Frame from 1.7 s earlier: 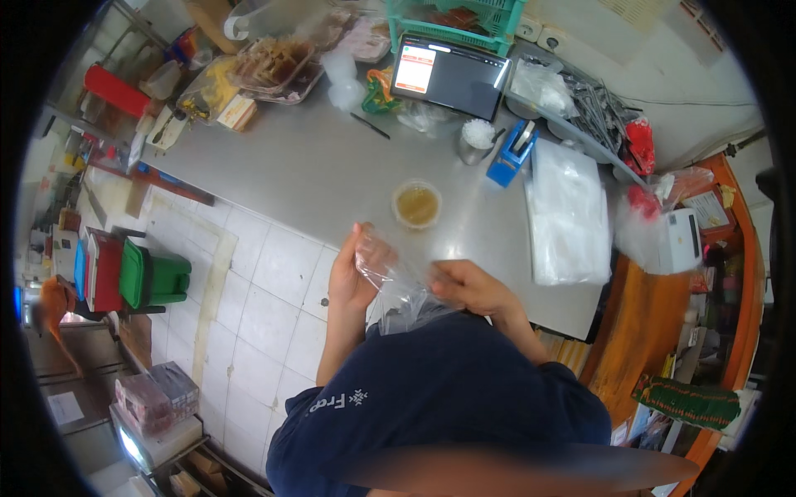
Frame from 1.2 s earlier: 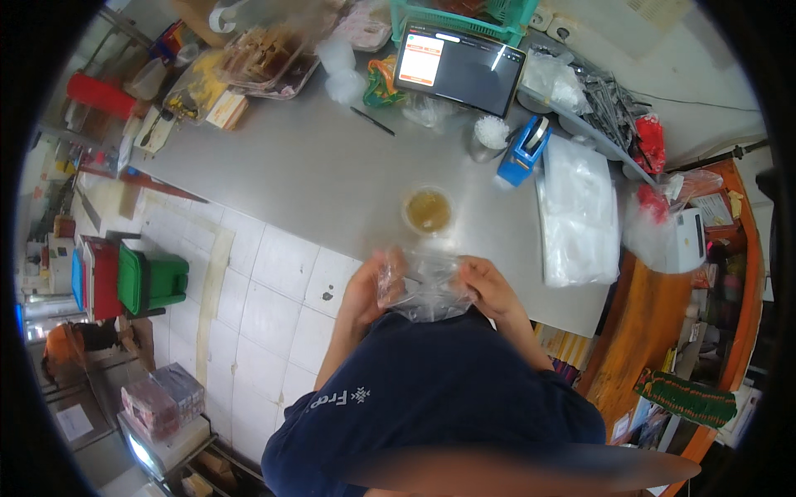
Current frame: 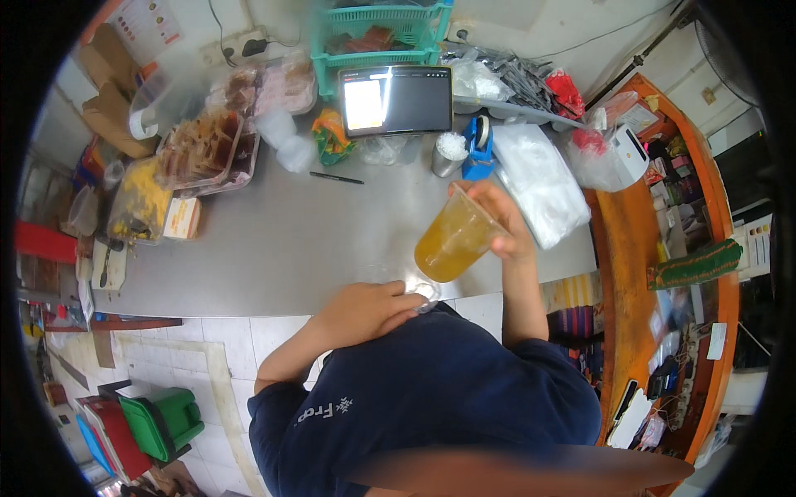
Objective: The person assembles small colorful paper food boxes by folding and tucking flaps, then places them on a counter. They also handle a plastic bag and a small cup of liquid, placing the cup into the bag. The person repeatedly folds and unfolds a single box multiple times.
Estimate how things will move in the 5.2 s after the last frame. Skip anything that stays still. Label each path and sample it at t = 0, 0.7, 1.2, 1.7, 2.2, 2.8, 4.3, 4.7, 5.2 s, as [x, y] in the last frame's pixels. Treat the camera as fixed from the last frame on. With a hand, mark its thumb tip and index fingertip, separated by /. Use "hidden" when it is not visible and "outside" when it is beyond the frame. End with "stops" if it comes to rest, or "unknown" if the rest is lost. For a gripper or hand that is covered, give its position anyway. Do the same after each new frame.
plastic cup of yellow drink: [456, 236] [464, 232] [456, 216] [439, 223] [442, 210] [457, 200] stops
small clear plastic cup bag: [422, 293] [442, 259] [435, 231] [430, 228] [414, 215] [435, 203] [445, 196] stops
left hand: [410, 314]/[419, 302] [447, 279]/[449, 272] [434, 220]/[427, 215] [423, 236]/[420, 234] [387, 219]/[394, 214] [431, 219]/[410, 201] [402, 197]/[404, 195] [405, 172]/[413, 173] [420, 165]/[421, 155]
right hand: [496, 244]/[466, 192] [451, 268]/[437, 222] [429, 241]/[426, 201] [414, 239]/[421, 209] [417, 232]/[425, 201] [448, 219]/[455, 189] [474, 194]/[472, 189] [468, 172]/[475, 164] [447, 181]/[448, 178]

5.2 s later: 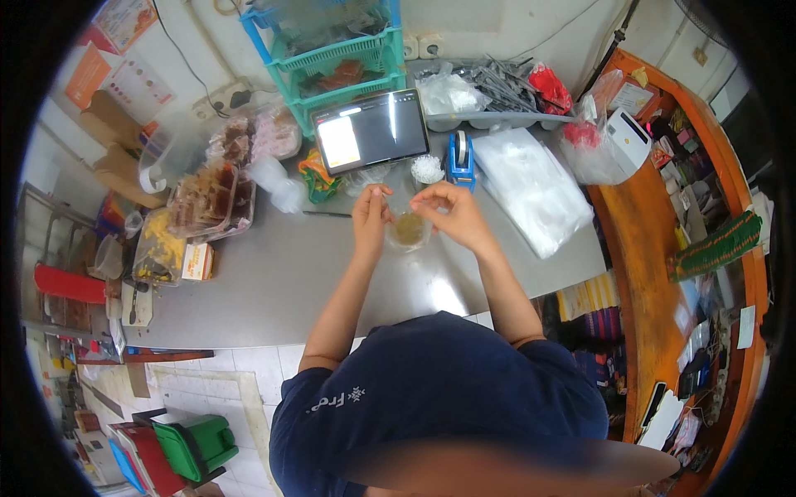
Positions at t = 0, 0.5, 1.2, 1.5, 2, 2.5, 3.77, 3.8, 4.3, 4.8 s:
small clear plastic cup bag: [407, 225] [407, 227] [403, 229] [399, 234] [405, 233] [406, 231] [386, 203] stops
large clear plastic bag: [535, 189] [535, 189] [535, 189] [535, 189] [535, 189] [535, 189] [536, 169] [534, 167] [445, 258] [474, 223]
left hand: [387, 195]/[391, 185] [403, 206]/[401, 182] [403, 223]/[409, 201] [400, 234]/[402, 217] [394, 231]/[391, 228] [383, 247]/[378, 248] [418, 247]/[356, 216] [429, 253]/[367, 214] [392, 248]/[423, 241] [390, 226]/[441, 223]
right hand: [412, 209]/[414, 205] [408, 206]/[407, 199] [402, 229]/[405, 212] [407, 224]/[400, 211] [400, 217]/[401, 219] [425, 205]/[422, 208] [553, 141]/[558, 145] [545, 146]/[550, 151] [507, 230]/[512, 210] [561, 189]/[557, 195]

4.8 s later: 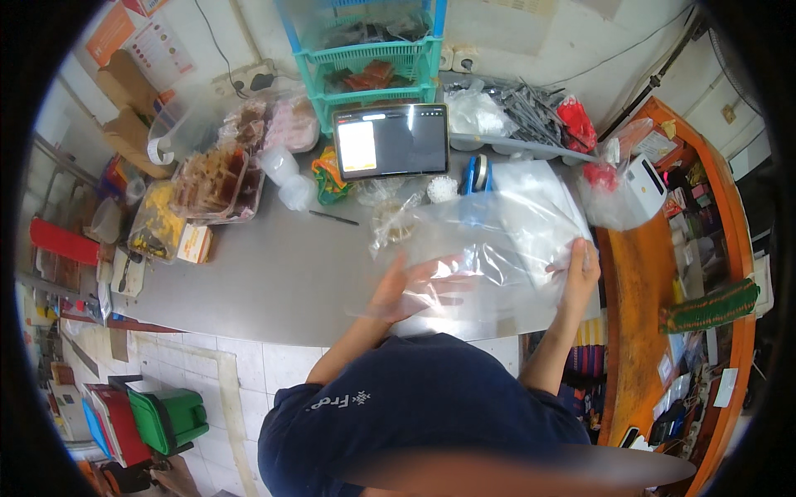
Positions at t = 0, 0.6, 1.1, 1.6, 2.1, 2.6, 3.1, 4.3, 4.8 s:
large clear plastic bag: [485, 261] [464, 278] [440, 253] [455, 280] [450, 265] [439, 278] [444, 280] [346, 293] [299, 231]
left hand: [400, 248]/[450, 252] [416, 272]/[413, 263] [385, 262]/[376, 253] [416, 276]/[425, 250] [383, 258]/[392, 263] [392, 275]/[405, 277] [401, 274]/[410, 280] [315, 309]/[297, 310] [270, 345]/[264, 339]
right hand: [575, 238]/[569, 242] [529, 249]/[519, 245] [506, 256]/[513, 266] [502, 263]/[515, 255] [495, 201]/[494, 208] [536, 69]/[549, 68] [485, 111]/[488, 108] [336, 327]/[333, 318] [309, 211]/[308, 202]

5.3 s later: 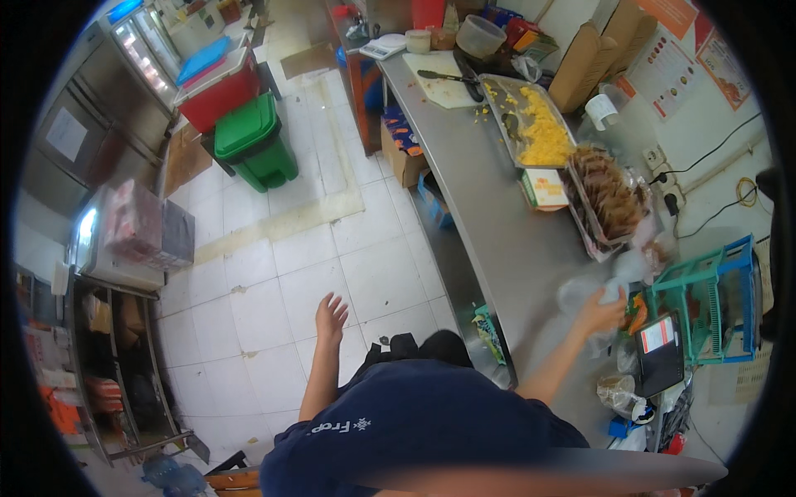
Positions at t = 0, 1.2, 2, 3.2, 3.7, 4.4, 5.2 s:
plastic bag full of sachets: hidden [476, 211] [471, 205] [355, 233] [356, 260] [417, 272] hidden
bunch of white printed sachets: hidden hidden hidden [357, 277] [369, 290] [462, 354] [616, 360]
left hand: [328, 297]/[332, 293] [354, 348]/[333, 334] [371, 303]/[364, 301] [341, 276]/[343, 273] [352, 280]/[356, 263] [419, 249]/[416, 245] [538, 309]/[548, 289]
right hand: [605, 287]/[618, 290] [380, 345]/[401, 329] [488, 244]/[498, 235] [374, 284]/[381, 278] [383, 291]/[393, 287] [465, 364]/[467, 363] [598, 377]/[609, 382]

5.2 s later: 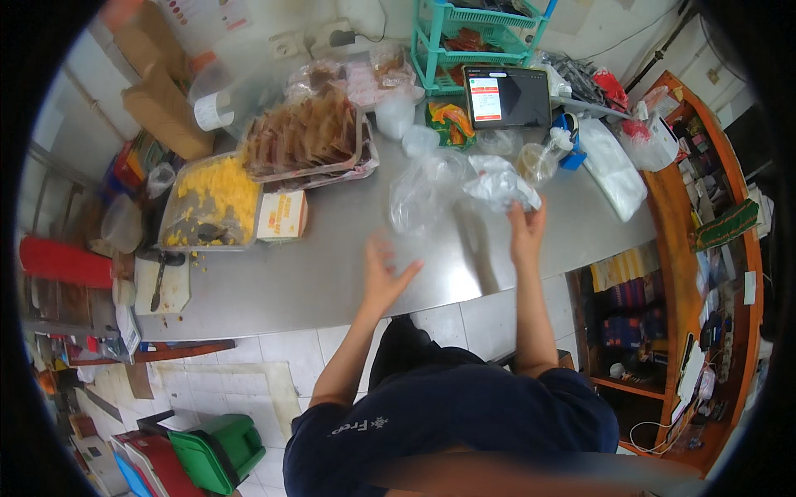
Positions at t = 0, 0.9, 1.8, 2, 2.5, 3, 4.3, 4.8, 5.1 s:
large clear plastic bag: [425, 195] [399, 195] [376, 208] [393, 217] [386, 229] [389, 229] [385, 200] stops
bunch of white printed sachets: [500, 184] [405, 185] [370, 210] [379, 213] [383, 231] [386, 230] [389, 189] stops
left hand: [412, 264]/[393, 245] [362, 189]/[370, 190] [346, 192]/[335, 188] [367, 238]/[365, 229] [333, 225]/[339, 220] [336, 226]/[340, 216] [306, 205]/[282, 201] [341, 226]/[324, 213] [383, 236]/[377, 226]
right hand: [512, 206]/[522, 189] [425, 184]/[418, 175] [426, 189]/[440, 175] [433, 207]/[426, 209] [446, 199]/[445, 205] [437, 197]/[444, 199] [409, 213]/[414, 202] [509, 250]/[512, 243] [559, 226]/[561, 221]

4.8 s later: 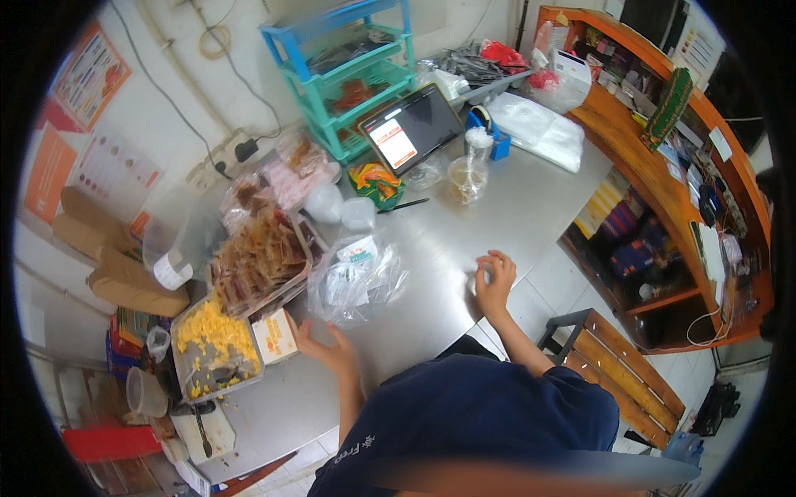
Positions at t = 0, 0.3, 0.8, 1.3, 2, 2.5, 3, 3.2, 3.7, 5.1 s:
large clear plastic bag: [357, 280] [357, 280] [348, 289] [371, 295] [368, 285] [365, 283] [368, 288] [366, 289] [375, 279] [360, 295]
bunch of white printed sachets: [352, 268] [352, 268] [348, 276] [372, 288] [374, 263] [367, 254] [371, 250] [367, 260] [363, 259] [364, 276]
left hand: [328, 325]/[308, 322] [367, 315]/[357, 310] [393, 291]/[378, 282] [409, 292]/[401, 284] [406, 300]/[362, 278] [404, 301]/[364, 279] [404, 298]/[357, 279] [404, 298]/[356, 279] [396, 290]/[358, 267] [400, 296]/[378, 289]
right hand: [482, 267]/[481, 261] [516, 221]/[515, 215] [516, 157]/[515, 152] [399, 267]/[391, 258] [391, 272]/[380, 271] [387, 278]/[378, 270] [397, 269]/[391, 266] [399, 277]/[392, 272] [431, 197]/[423, 193] [470, 66]/[469, 67]

